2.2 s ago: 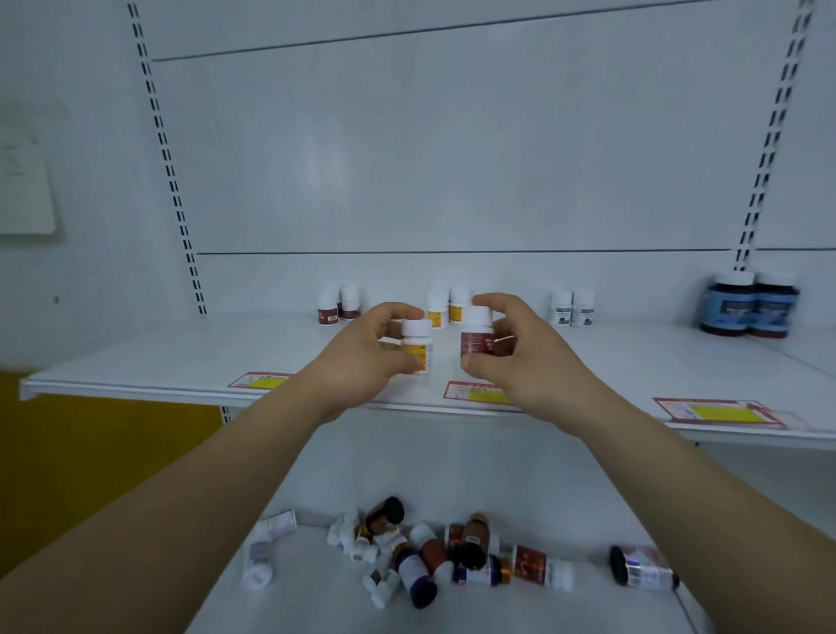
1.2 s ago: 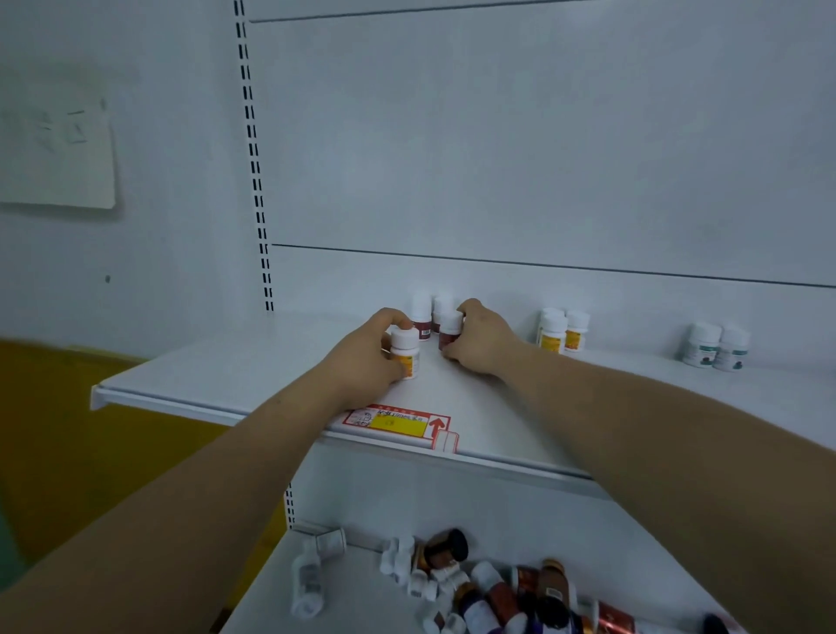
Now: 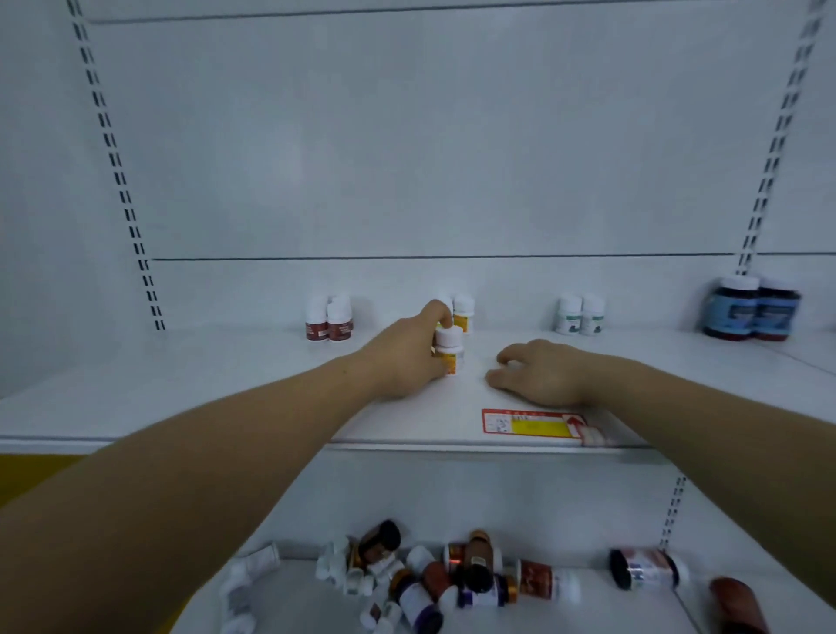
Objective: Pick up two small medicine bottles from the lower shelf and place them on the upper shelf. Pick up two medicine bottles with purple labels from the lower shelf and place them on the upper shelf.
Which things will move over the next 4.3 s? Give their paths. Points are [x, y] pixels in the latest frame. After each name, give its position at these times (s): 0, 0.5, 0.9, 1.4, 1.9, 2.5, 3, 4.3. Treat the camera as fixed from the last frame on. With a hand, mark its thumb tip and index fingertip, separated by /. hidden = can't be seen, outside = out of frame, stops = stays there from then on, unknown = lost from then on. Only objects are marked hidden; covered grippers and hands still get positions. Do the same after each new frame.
small white bottle with yellow label: [448, 350] [463, 329] stops
purple-label bottle with orange cap: [415, 603] [415, 603] [415, 603] [415, 603] [415, 603] [415, 603] [420, 604] outside
purple-label bottle with orange cap: [485, 592] [485, 592] [485, 592] [485, 592] [485, 592] [485, 592] [476, 596] outside
left hand: [452, 360]/[448, 326] [460, 331]/[459, 304] [461, 329]/[459, 299] [464, 363]/[449, 317] [448, 612]/[439, 502] outside [437, 626]/[412, 573] outside
right hand: [482, 369]/[495, 356] [484, 368]/[498, 352] [482, 367]/[497, 351] [498, 350]/[512, 339] [490, 491]/[495, 414] outside/[481, 605] [473, 610]/[482, 543] outside/[509, 619]

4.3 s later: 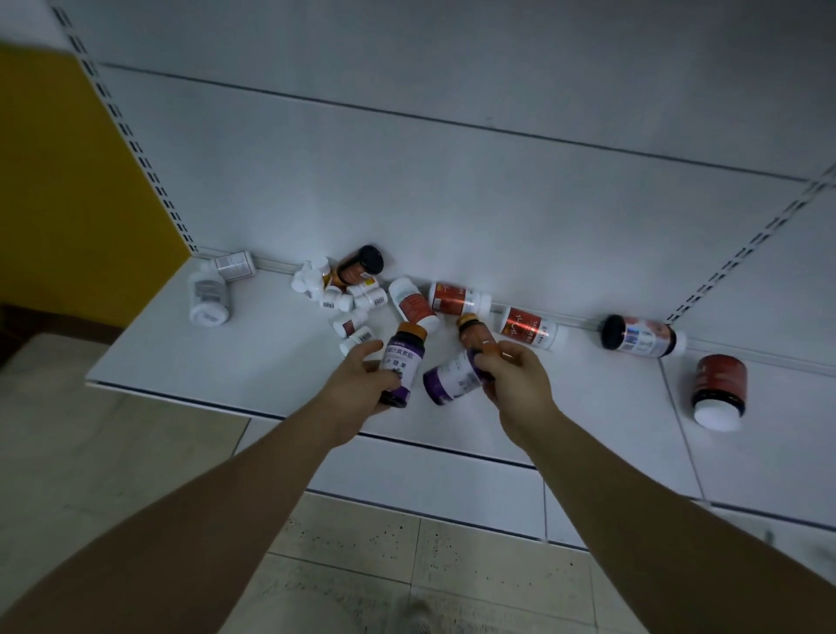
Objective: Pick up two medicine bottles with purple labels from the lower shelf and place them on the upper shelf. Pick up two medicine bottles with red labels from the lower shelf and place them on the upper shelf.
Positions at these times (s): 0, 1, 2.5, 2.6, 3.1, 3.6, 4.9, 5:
purple-label bottle with orange cap: [401, 365] hidden hidden hidden outside outside hidden hidden
purple-label bottle with orange cap: [457, 376] hidden hidden hidden outside outside hidden hidden

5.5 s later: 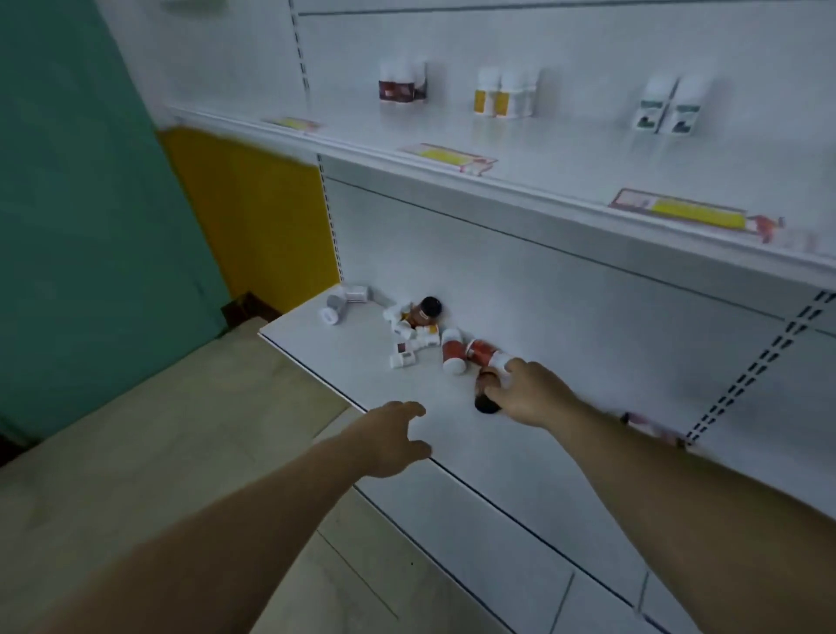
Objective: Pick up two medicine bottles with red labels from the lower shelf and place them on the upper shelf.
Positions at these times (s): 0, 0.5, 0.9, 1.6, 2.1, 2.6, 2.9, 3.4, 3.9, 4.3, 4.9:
white bottle with shiny red label: [453, 350] [453, 350] [453, 348] [447, 340] [401, 357] [404, 400] hidden hidden hidden hidden hidden
white bottle with shiny red label: [487, 356] [484, 352] [488, 358] [489, 339] [453, 385] [499, 445] hidden hidden hidden hidden hidden
left hand: [435, 443]/[426, 405] [438, 357]/[434, 341] [464, 373]/[462, 341] [441, 350]/[435, 337] [364, 382]/[403, 343] [355, 449]/[408, 354] unknown
right hand: [486, 382]/[496, 371] [478, 356]/[497, 350] [492, 361]/[507, 355] [488, 338]/[503, 322] [465, 353]/[462, 334] [529, 393]/[527, 362] unknown

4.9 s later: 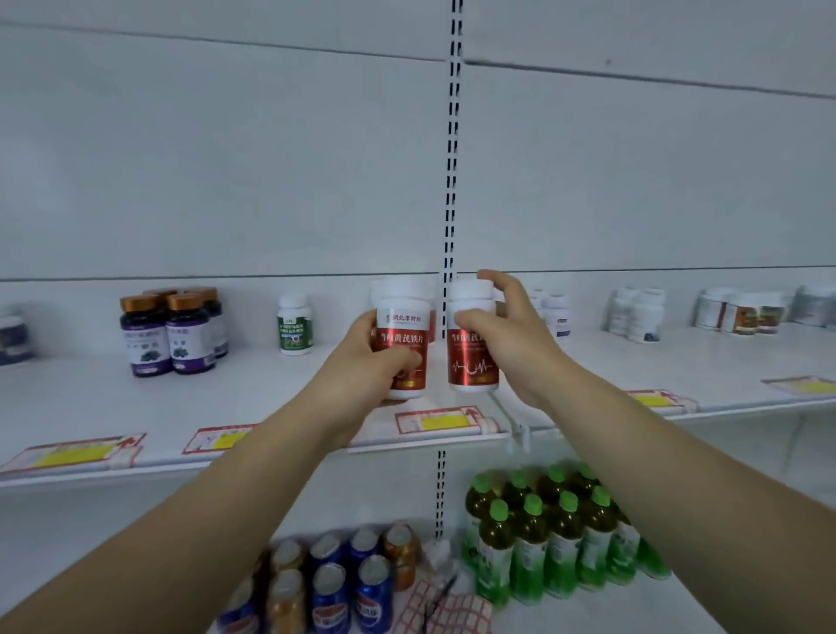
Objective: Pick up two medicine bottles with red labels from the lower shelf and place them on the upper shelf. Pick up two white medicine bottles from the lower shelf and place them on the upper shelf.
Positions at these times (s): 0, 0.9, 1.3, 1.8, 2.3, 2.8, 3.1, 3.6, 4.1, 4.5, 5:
white bottle with shiny red label: [472, 336] [435, 317] [436, 316] [439, 316] [442, 314] [436, 337] hidden hidden hidden hidden hidden
left hand: [416, 357]/[402, 311] [408, 351]/[382, 304] [409, 349]/[383, 306] [410, 349]/[386, 308] [411, 350]/[384, 310] [282, 359]/[256, 320] outside outside outside outside outside
right hand: [456, 316]/[475, 270] [421, 326]/[426, 276] [418, 325]/[427, 275] [418, 324]/[433, 272] [429, 314]/[433, 269] [289, 287]/[287, 252] outside outside outside outside outside

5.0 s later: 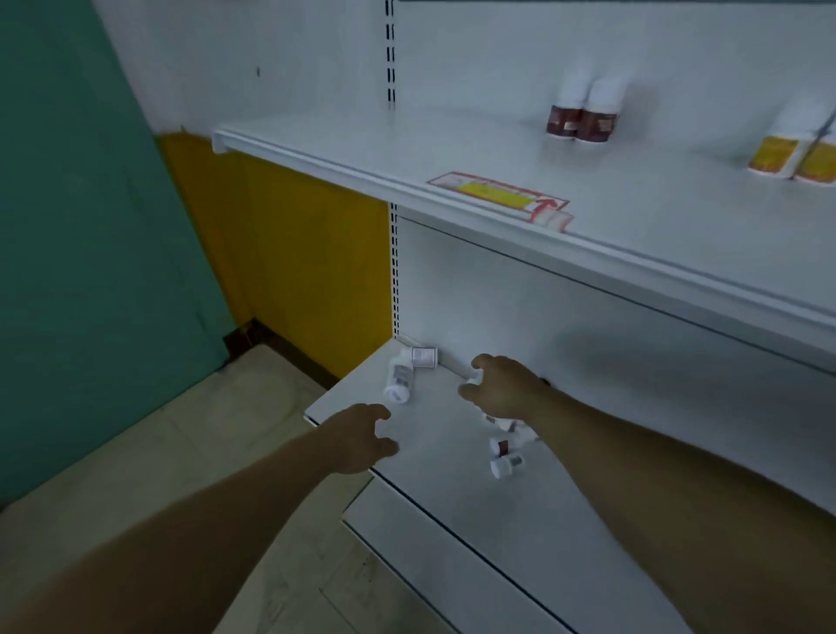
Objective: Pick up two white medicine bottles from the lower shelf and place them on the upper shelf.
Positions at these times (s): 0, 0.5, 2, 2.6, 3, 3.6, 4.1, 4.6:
wide white jar with pale label: [400, 379] [401, 380] [519, 535] hidden hidden hidden hidden hidden
white bottle with orange and green label: [422, 357] [420, 357] outside hidden hidden hidden hidden hidden
left hand: [400, 442]/[388, 410] [402, 388]/[397, 357] outside/[526, 526] unknown
right hand: [458, 384]/[475, 365] [427, 363]/[429, 337] unknown

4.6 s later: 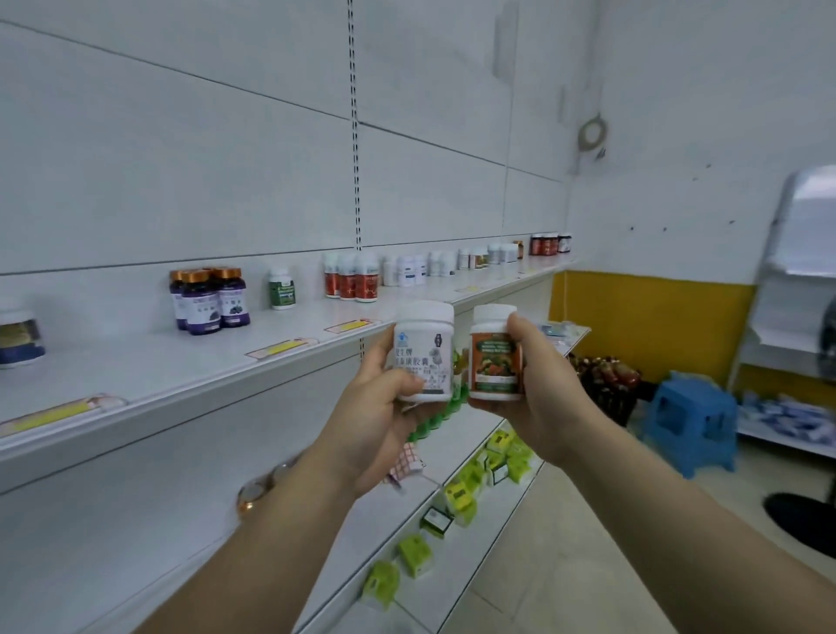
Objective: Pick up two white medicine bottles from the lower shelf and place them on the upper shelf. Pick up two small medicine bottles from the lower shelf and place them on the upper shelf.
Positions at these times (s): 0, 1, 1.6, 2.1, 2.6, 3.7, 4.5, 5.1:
wide white jar with pale label: [423, 350] [516, 288] [518, 264] [508, 254] [495, 262] [523, 255] stops
white bottle with orange and green label: [495, 353] [541, 287] [539, 264] [515, 255] [490, 261] [477, 261] stops
left hand: [419, 387]/[415, 325] [524, 301]/[505, 273] [524, 266]/[512, 256] [515, 260]/[499, 248] [502, 266]/[486, 257] [529, 260]/[517, 252] stops
right hand: [502, 317]/[473, 330] [545, 268]/[530, 278] [537, 253]/[531, 252] [516, 249]/[513, 245] [495, 258]/[490, 254] [526, 262]/[518, 262] [527, 262]/[516, 261] [526, 241]/[516, 236]

